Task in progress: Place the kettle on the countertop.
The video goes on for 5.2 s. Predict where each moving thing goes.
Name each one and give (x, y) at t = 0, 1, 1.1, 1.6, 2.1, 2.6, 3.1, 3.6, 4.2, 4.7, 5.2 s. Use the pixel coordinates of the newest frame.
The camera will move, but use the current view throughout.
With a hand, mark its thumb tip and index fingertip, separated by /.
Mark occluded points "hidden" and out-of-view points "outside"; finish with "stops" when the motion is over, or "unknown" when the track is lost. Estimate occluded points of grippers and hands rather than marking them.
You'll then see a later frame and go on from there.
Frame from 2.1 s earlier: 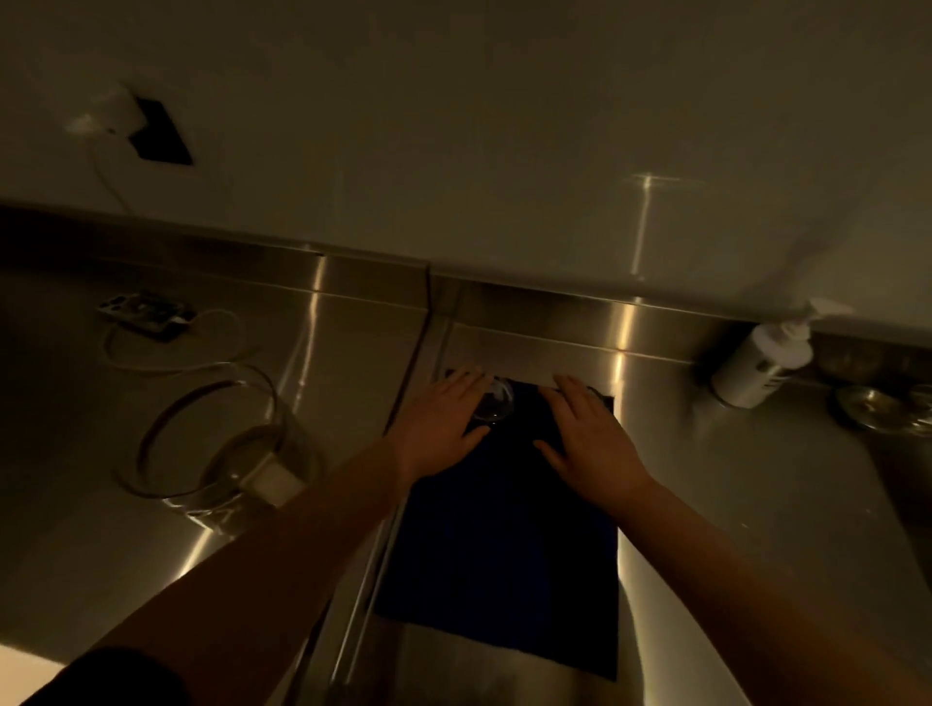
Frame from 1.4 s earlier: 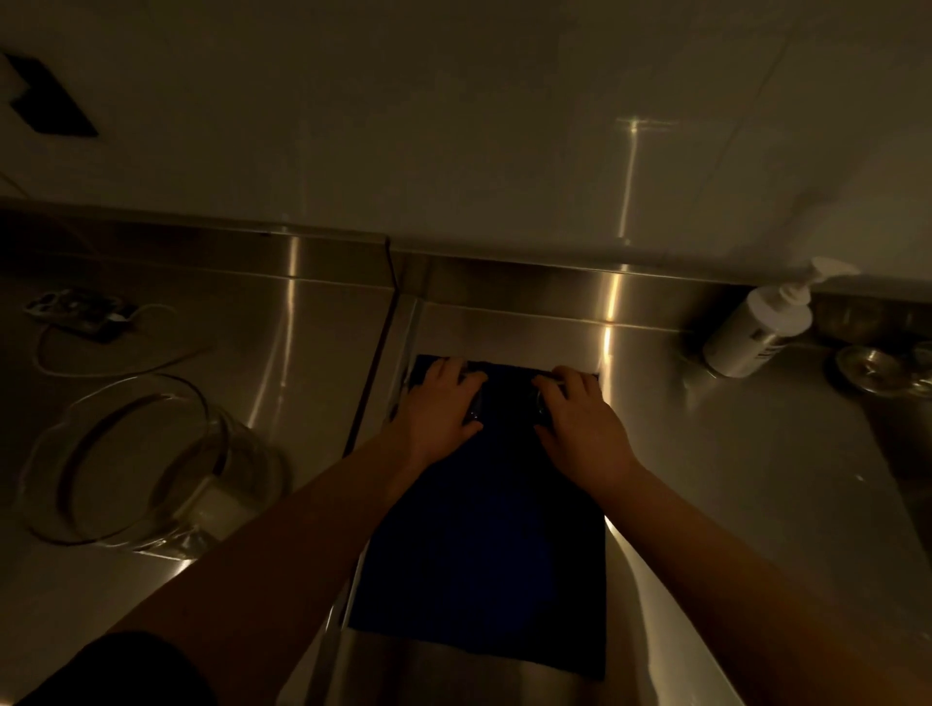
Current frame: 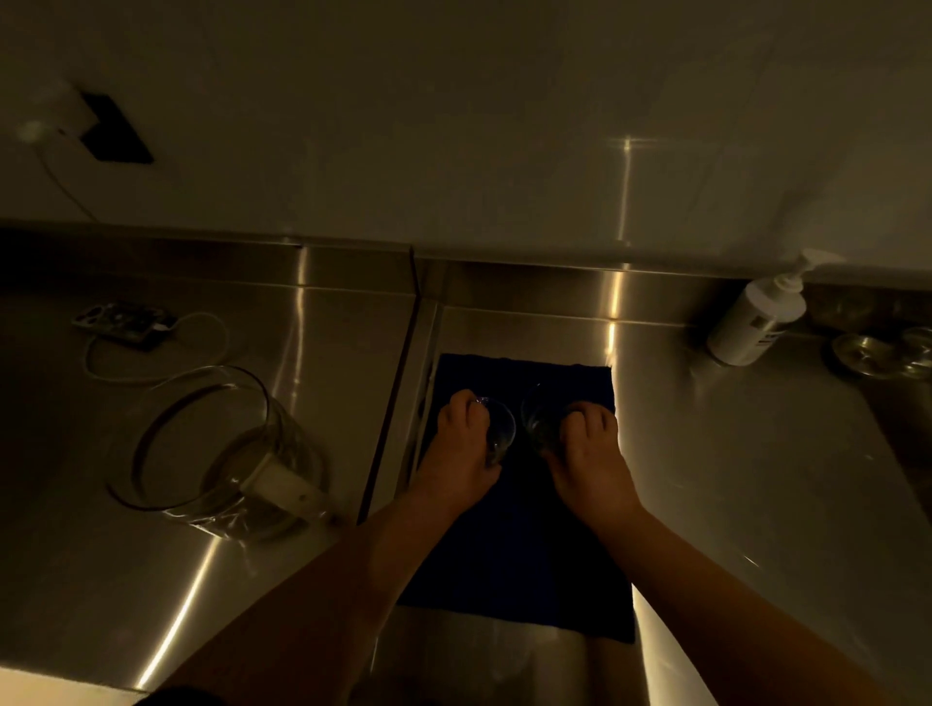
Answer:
glass kettle with cream handle: (218, 459) (218, 459) (218, 459) (218, 459) (218, 459) (218, 459) (218, 459) (22, 503) outside outside outside
round clear glass with sticker: (489, 429) (477, 463) (477, 463) (478, 465) (466, 473) (158, 478) outside outside outside outside outside
clear drinking glass: (548, 416) (524, 441) (527, 442) (530, 439) (509, 414) (262, 309) outside outside outside outside outside
left hand: (499, 460)/(482, 415) (470, 447)/(505, 405) (482, 436)/(530, 403) (477, 450)/(506, 449) (470, 437)/(477, 437) (212, 374)/(248, 329) outside outside outside outside outside
right hand: (548, 452)/(564, 437) (535, 461)/(545, 448) (539, 460)/(546, 445) (548, 474)/(542, 446) (522, 460)/(514, 425) (259, 435)/(223, 347) (184, 538)/(174, 492) outside outside outside outside

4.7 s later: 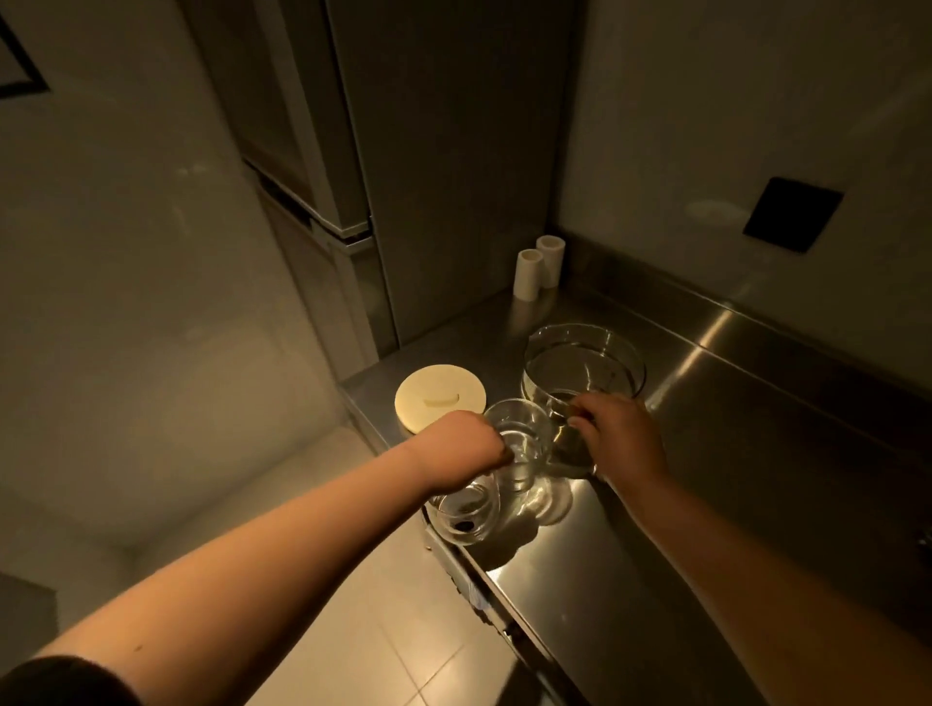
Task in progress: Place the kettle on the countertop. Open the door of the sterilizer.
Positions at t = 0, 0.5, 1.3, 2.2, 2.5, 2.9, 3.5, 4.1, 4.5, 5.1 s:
glass kettle with cream handle: (580, 390) (561, 334) (556, 331) (493, 314) stops
round clear glass with sticker: (465, 507) (489, 473) (501, 477) (513, 477) stops
clear drinking glass: (517, 441) (539, 426) (551, 437) (566, 449) stops
metal-framed glass sterilizer door: (328, 298) (328, 298) (328, 298) (328, 298) (328, 298) (328, 298) (293, 292) (267, 294) (205, 300) (174, 327)
left hand: (483, 447)/(496, 447) (505, 420)/(516, 419) (512, 427)/(518, 429) (279, 246)/(298, 222) (262, 217)/(276, 183) (271, 225)/(285, 195) (267, 222)/(281, 191) (237, 232)/(251, 201) (181, 235)/(202, 207) (143, 260)/(175, 243)
right hand: (573, 419)/(567, 414) (554, 350)/(548, 346) (551, 342)/(543, 330) (277, 251)/(283, 228) (269, 220)/(275, 193) (276, 232)/(282, 197) (265, 235)/(280, 196) (248, 242)/(257, 208) (204, 238)/(217, 207) (167, 255)/(195, 236)

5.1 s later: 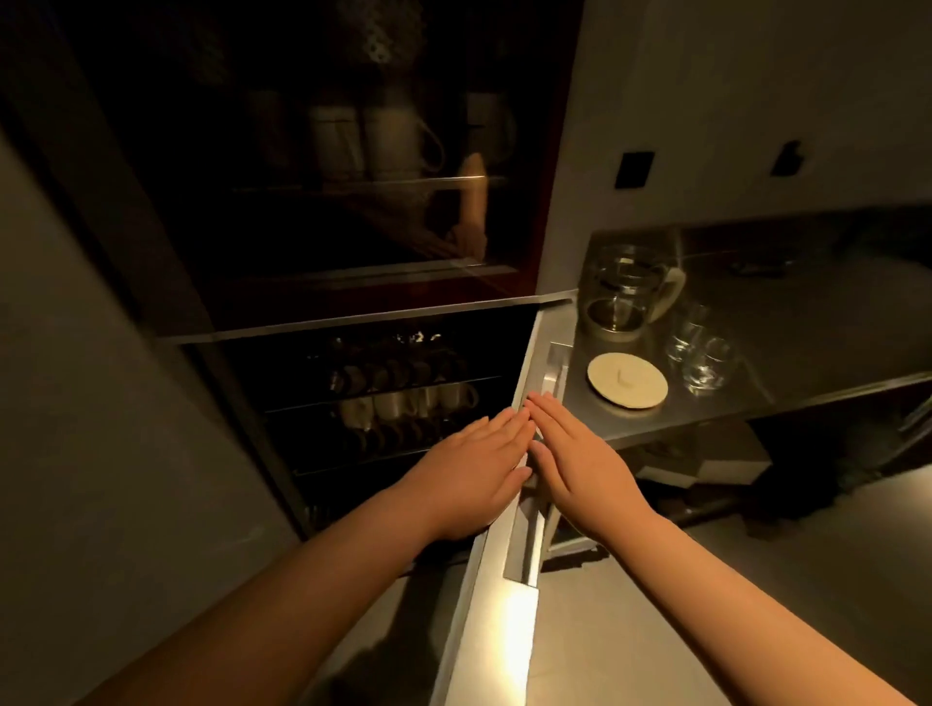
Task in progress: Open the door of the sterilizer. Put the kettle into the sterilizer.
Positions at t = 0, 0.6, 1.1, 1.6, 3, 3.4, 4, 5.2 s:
glass kettle with cream handle: (626, 294) (626, 294) (626, 294) (626, 294) (626, 294) (634, 273) (664, 229) (721, 234)
round cream kettle lid: (626, 380) (626, 380) (626, 380) (626, 380) (627, 382) (622, 378) (623, 329) (614, 381)
metal-framed glass sterilizer door: (513, 546) (615, 568) (638, 572) (604, 484) stops
left hand: (534, 463)/(539, 409) (637, 472)/(623, 384) (628, 396)/(644, 355) (639, 346)/(659, 330) (628, 377)/(641, 376) (618, 377)/(632, 370) (625, 334)/(637, 321) (613, 404)/(647, 369)
right hand: (525, 439)/(522, 392) (615, 448)/(610, 388) (621, 403)/(626, 355) (617, 362)/(632, 324) (637, 291)/(632, 277) (634, 291)/(632, 284) (666, 261)/(663, 246) (744, 259)/(748, 239)

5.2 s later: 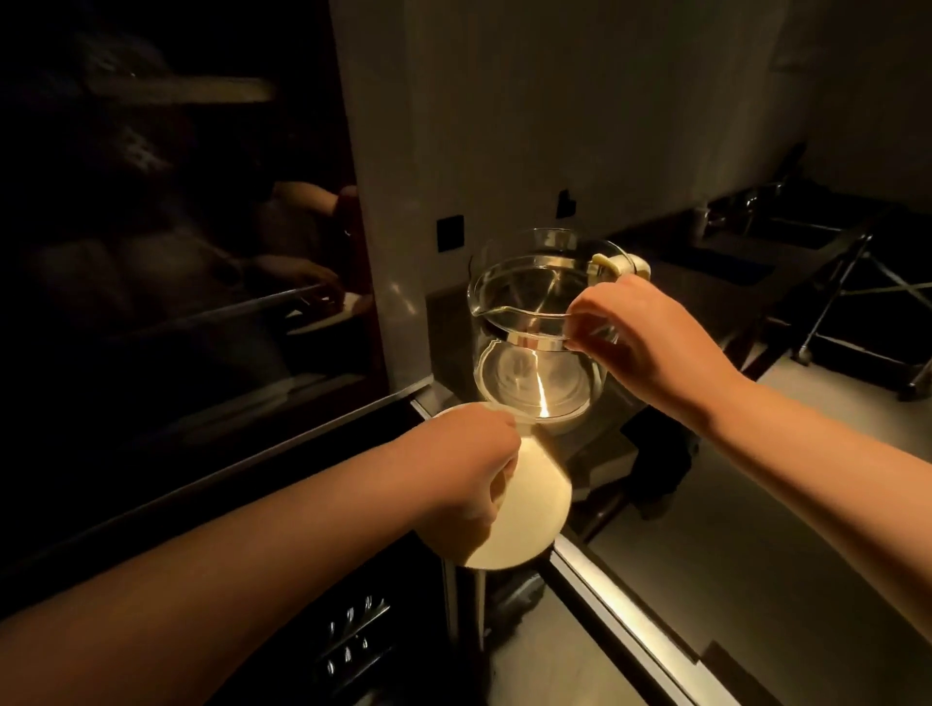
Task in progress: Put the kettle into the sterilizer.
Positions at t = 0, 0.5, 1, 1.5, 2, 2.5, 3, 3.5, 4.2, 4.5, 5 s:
glass kettle with cream handle: (542, 328) (428, 409) (339, 519) (331, 563) (305, 581) (322, 584) (319, 582) (318, 575) (307, 564) stops
round cream kettle lid: (492, 488) (370, 690) outside (117, 702) (123, 648) (148, 615) (144, 591) (122, 582) (112, 568) stops
left hand: (499, 517)/(519, 461) (379, 684)/(398, 614) outside/(233, 683) (168, 682)/(173, 636) (175, 640)/(178, 601) (193, 614)/(202, 585) (203, 585)/(199, 578) (214, 586)/(211, 588) (210, 670)/(193, 599) (205, 663)/(198, 589) (198, 649)/(201, 580)
right hand: (568, 342)/(565, 322) (474, 441)/(466, 426) (373, 569)/(371, 561) (353, 616)/(330, 602) (311, 644)/(284, 631) (325, 634)/(304, 623) (327, 635)/(299, 619) (322, 626)/(298, 609) (316, 611)/(290, 594) (313, 619)/(286, 602) (307, 614)/(285, 596)

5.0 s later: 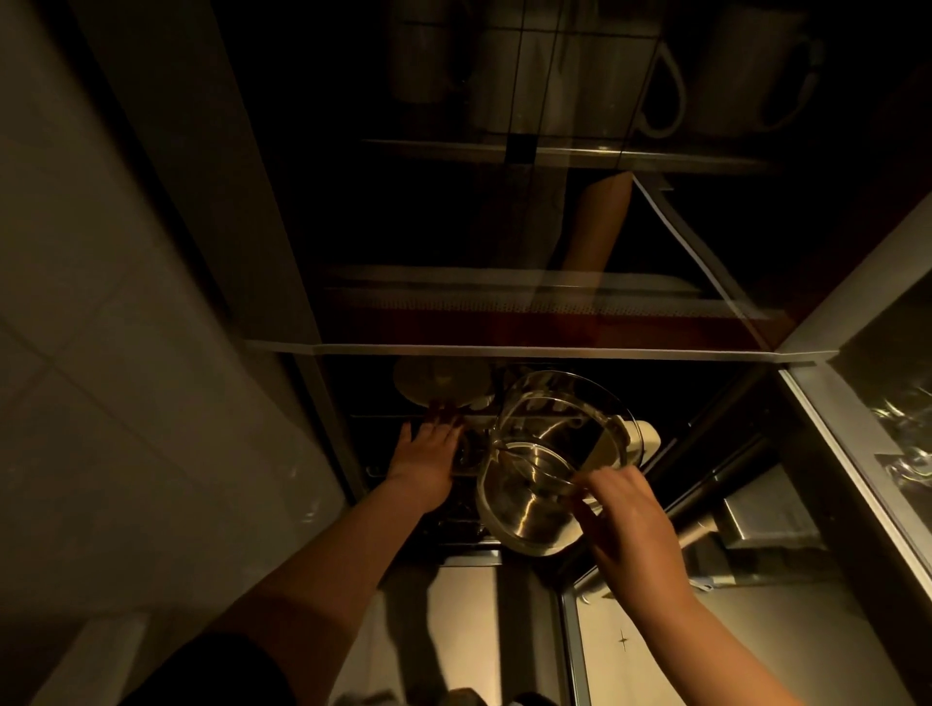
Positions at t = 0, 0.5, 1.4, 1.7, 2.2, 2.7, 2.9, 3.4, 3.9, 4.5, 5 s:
glass kettle with cream handle: (555, 461) (568, 445) (596, 435) (606, 424) (602, 414) (589, 410) (583, 410) (582, 406) (581, 410) (581, 402) (584, 398)
left hand: (443, 470)/(461, 415) (495, 469)/(481, 402) (553, 497)/(573, 423) (558, 489)/(578, 414) (555, 493)/(573, 409) (548, 452)/(563, 377) (550, 444)/(551, 371) (549, 448)/(564, 375) (546, 453)/(561, 379) (575, 444)/(553, 369) (593, 453)/(574, 380)
right hand: (571, 523)/(565, 497) (575, 509)/(571, 484) (587, 483)/(587, 465) (592, 464)/(589, 445) (591, 454)/(590, 425) (590, 431)/(595, 396) (586, 422)/(585, 394) (606, 419)/(619, 374) (644, 436)/(658, 386) (648, 428)/(651, 378) (641, 431)/(643, 383)

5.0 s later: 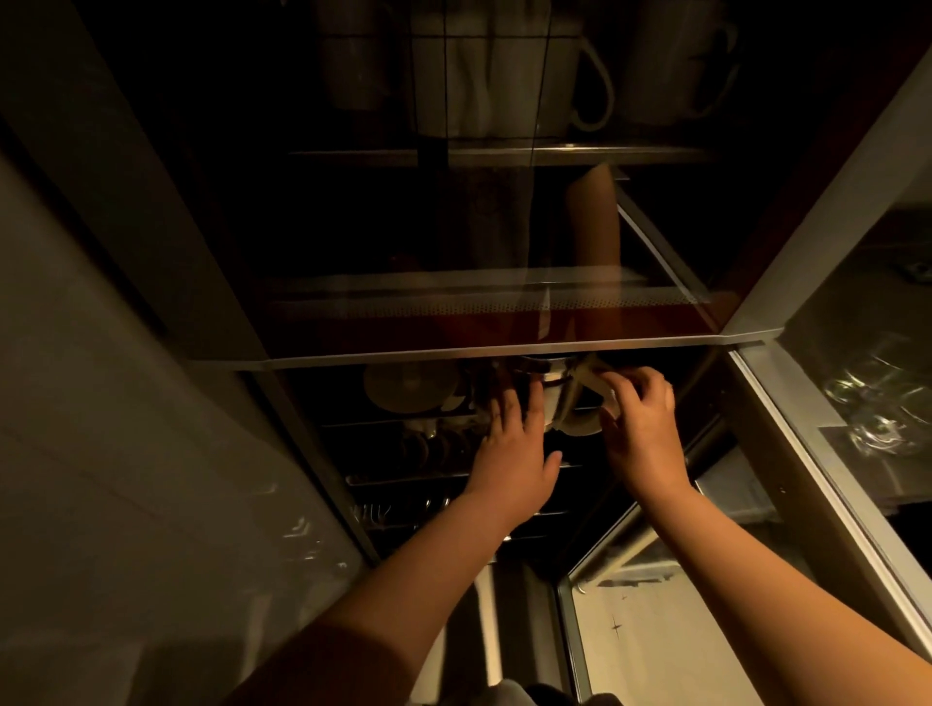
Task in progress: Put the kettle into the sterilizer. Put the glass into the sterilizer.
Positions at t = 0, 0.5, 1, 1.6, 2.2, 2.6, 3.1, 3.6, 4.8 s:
glass kettle with cream handle: (542, 393) (540, 391) (531, 384) (527, 381) (519, 381) (522, 381) (572, 367) hidden hidden
left hand: (558, 446)/(534, 376) (559, 452)/(558, 384) (554, 453)/(551, 381) (562, 457)/(553, 383) (552, 455)/(542, 393) (553, 451)/(546, 389) (699, 424)/(714, 344) outside (901, 386)/outside
right hand: (605, 420)/(603, 373) (574, 431)/(569, 378) (553, 401)/(561, 381) (558, 395)/(569, 389) (552, 385)/(556, 358) (563, 393)/(563, 372) (707, 423)/(694, 364) outside outside/(915, 408)

